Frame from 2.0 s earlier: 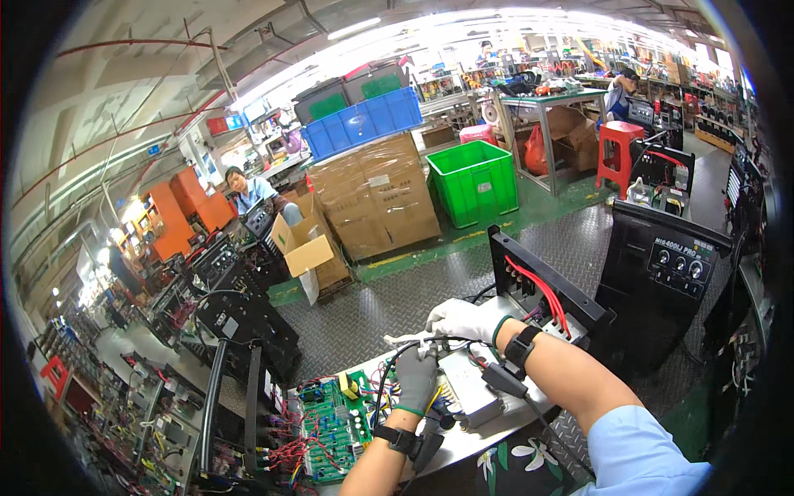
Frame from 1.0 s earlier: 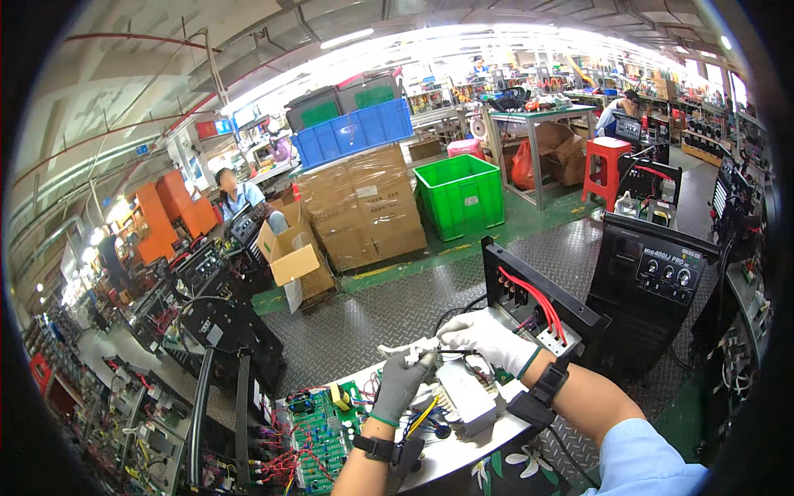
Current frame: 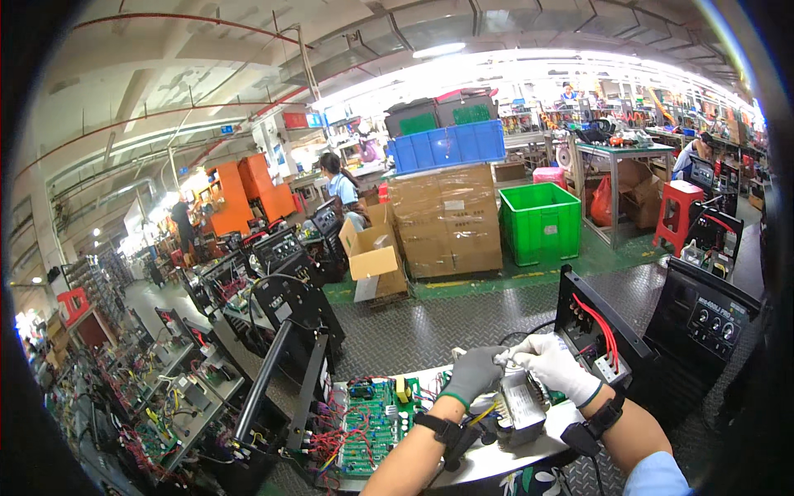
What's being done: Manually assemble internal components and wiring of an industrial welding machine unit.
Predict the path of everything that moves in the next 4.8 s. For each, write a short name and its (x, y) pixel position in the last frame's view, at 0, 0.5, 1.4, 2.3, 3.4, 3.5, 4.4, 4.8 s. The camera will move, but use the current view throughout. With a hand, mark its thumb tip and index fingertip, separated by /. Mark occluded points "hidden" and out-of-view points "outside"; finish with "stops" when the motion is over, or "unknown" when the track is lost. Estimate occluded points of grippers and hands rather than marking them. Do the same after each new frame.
bundle of white cable ties: (499, 357) (486, 355) (390, 390) (439, 385) (457, 385) (456, 385) (446, 382) (448, 380)
white cable tie: hidden hidden (471, 353) (467, 371) (463, 366) (462, 366) (462, 376) (464, 374)
black cable with wire harness: hidden hidden (444, 373) (457, 379) (451, 379) (451, 379) (462, 379) (465, 377)
left hand: (504, 371)/(504, 350) (500, 378)/(497, 370) (412, 390)/(419, 381) (454, 386)/(456, 388) (474, 387)/(481, 389) (473, 388)/(481, 389) (457, 383)/(464, 390) (459, 383)/(464, 389)
right hand: (516, 359)/(517, 360) (510, 362)/(509, 362) (513, 354)/(510, 355) (475, 379)/(466, 375) stops

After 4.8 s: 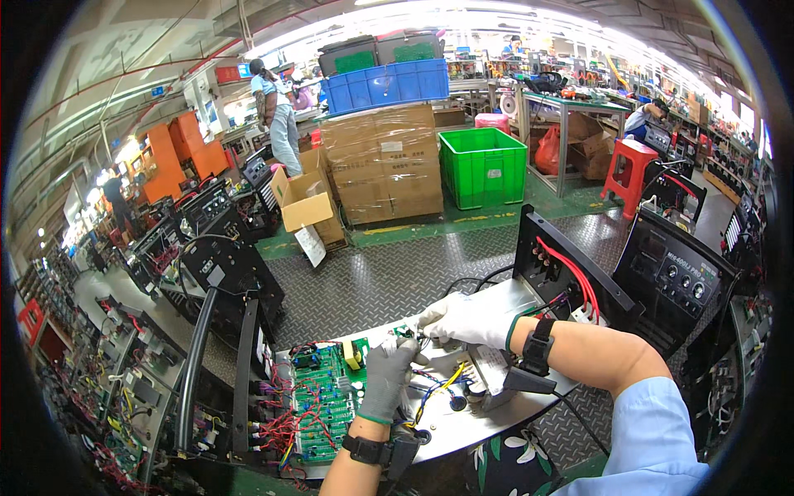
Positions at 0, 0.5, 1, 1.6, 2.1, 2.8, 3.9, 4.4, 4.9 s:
bundle of white cable ties: (399, 341) (405, 337) (410, 323) (411, 347) (401, 428) (380, 406) (399, 345) (393, 345) (378, 360)
black cable with wire harness: (419, 337) hidden hidden hidden (391, 356) (391, 356) (402, 354) stops
left hand: (413, 344)/(419, 350) (418, 337)/(408, 338) (420, 328)/(406, 332) (410, 356)/(406, 340) (393, 433)/(398, 426) (391, 409)/(392, 392) (393, 361)/(393, 350) (396, 373)/(390, 354) (397, 368)/(396, 370)
right hand: (429, 335)/(419, 330) (430, 343)/(418, 340) (432, 341)/(428, 337) (423, 348)/(421, 337) (425, 426)/(404, 403) (418, 383)/(413, 376) (414, 372)/(416, 365) (411, 369)/(421, 372) (411, 370)/(412, 376)

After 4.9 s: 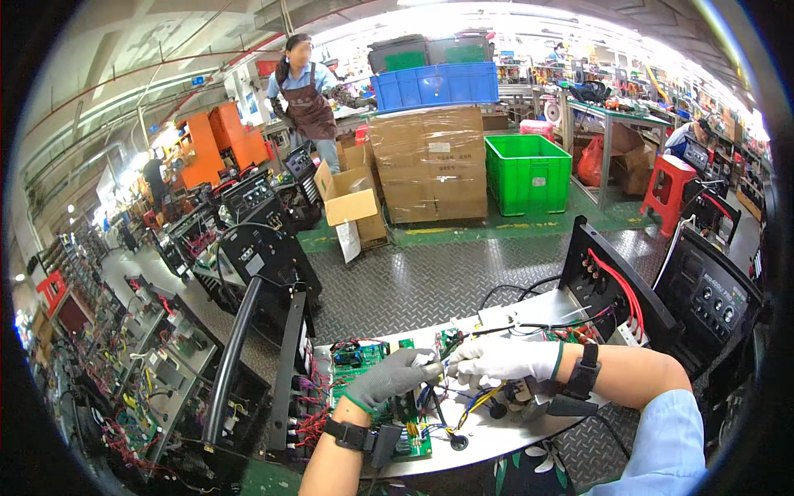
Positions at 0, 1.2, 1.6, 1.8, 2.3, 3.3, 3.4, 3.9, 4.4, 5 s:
bundle of white cable ties: (424, 358) (429, 354) (436, 369) (435, 365) (424, 349) outside outside (407, 481) (426, 333) (434, 351)
white cable tie: hidden hidden hidden hidden hidden hidden outside (483, 408) (470, 331) (452, 346)
black cable with wire harness: (449, 348) (442, 369) (440, 362) (441, 367) (440, 377) (457, 357) (457, 357) (457, 357) (453, 345) (452, 354)
left hand: (444, 368)/(440, 370) (448, 364)/(440, 357) (435, 378)/(438, 354) (429, 383)/(438, 358) (408, 353)/(406, 331) outside outside (420, 480)/(420, 469) (439, 331)/(432, 345) (437, 359)/(434, 360)
right hand: (457, 370)/(456, 376) (452, 368)/(460, 374) (447, 341)/(440, 352) (447, 347)/(440, 361) (466, 381)/(454, 365) outside (540, 478)/(532, 473) (494, 449)/(484, 436) (481, 331)/(487, 332) (461, 327)/(459, 325)

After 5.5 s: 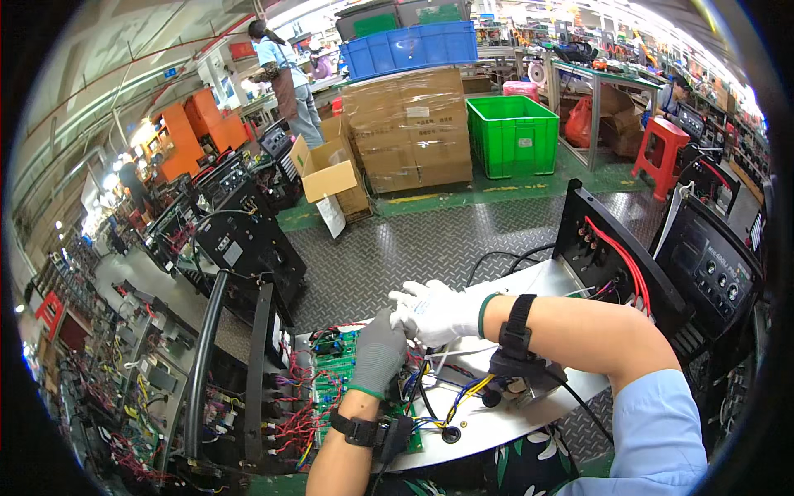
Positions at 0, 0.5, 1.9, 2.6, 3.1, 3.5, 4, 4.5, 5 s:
bundle of white cable ties: (399, 317) (399, 323) (401, 322) (401, 321) (397, 317) (389, 310) (393, 310) (390, 344) (445, 474)
white cable tie: (444, 356) (447, 363) hidden hidden (418, 326) (406, 309) hidden hidden hidden
black cable with wire harness: (423, 361) (424, 360) (426, 344) (427, 348) (437, 336) (433, 344) (425, 376) (434, 386) (434, 386)
left hand: (398, 319)/(389, 317) (393, 336)/(384, 333) (411, 334)/(417, 330) (421, 339)/(421, 333) (411, 342)/(404, 335) (400, 321)/(396, 327) (402, 322)/(410, 327) (398, 356)/(395, 346) (452, 486)/(458, 473)
right hand: (414, 332)/(394, 322) (424, 338)/(419, 330) (427, 332)/(419, 334) (427, 336)/(430, 337) (423, 315)/(408, 312) (427, 321)/(432, 317) (414, 342)/(415, 324) (411, 362)/(383, 320) (471, 495)/(441, 490)

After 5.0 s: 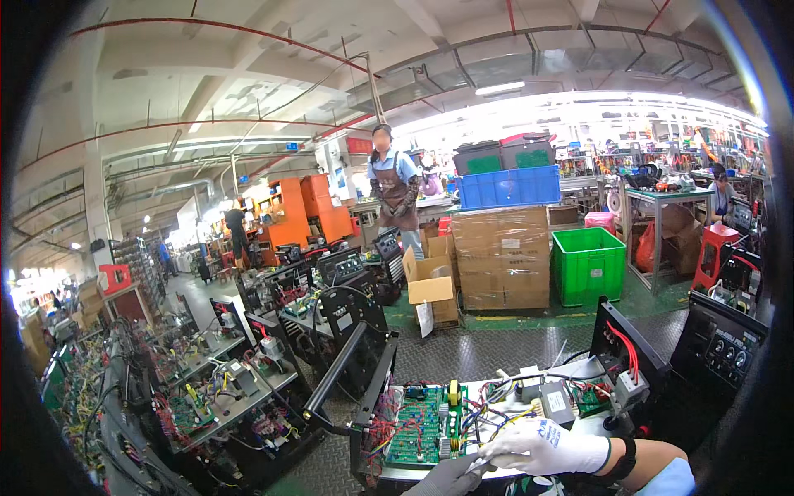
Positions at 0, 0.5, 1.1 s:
bundle of white cable ties: (480, 463) outside outside
left hand: (483, 469)/(488, 468) outside outside
right hand: (496, 468)/(480, 454) outside (528, 490)/(524, 488)

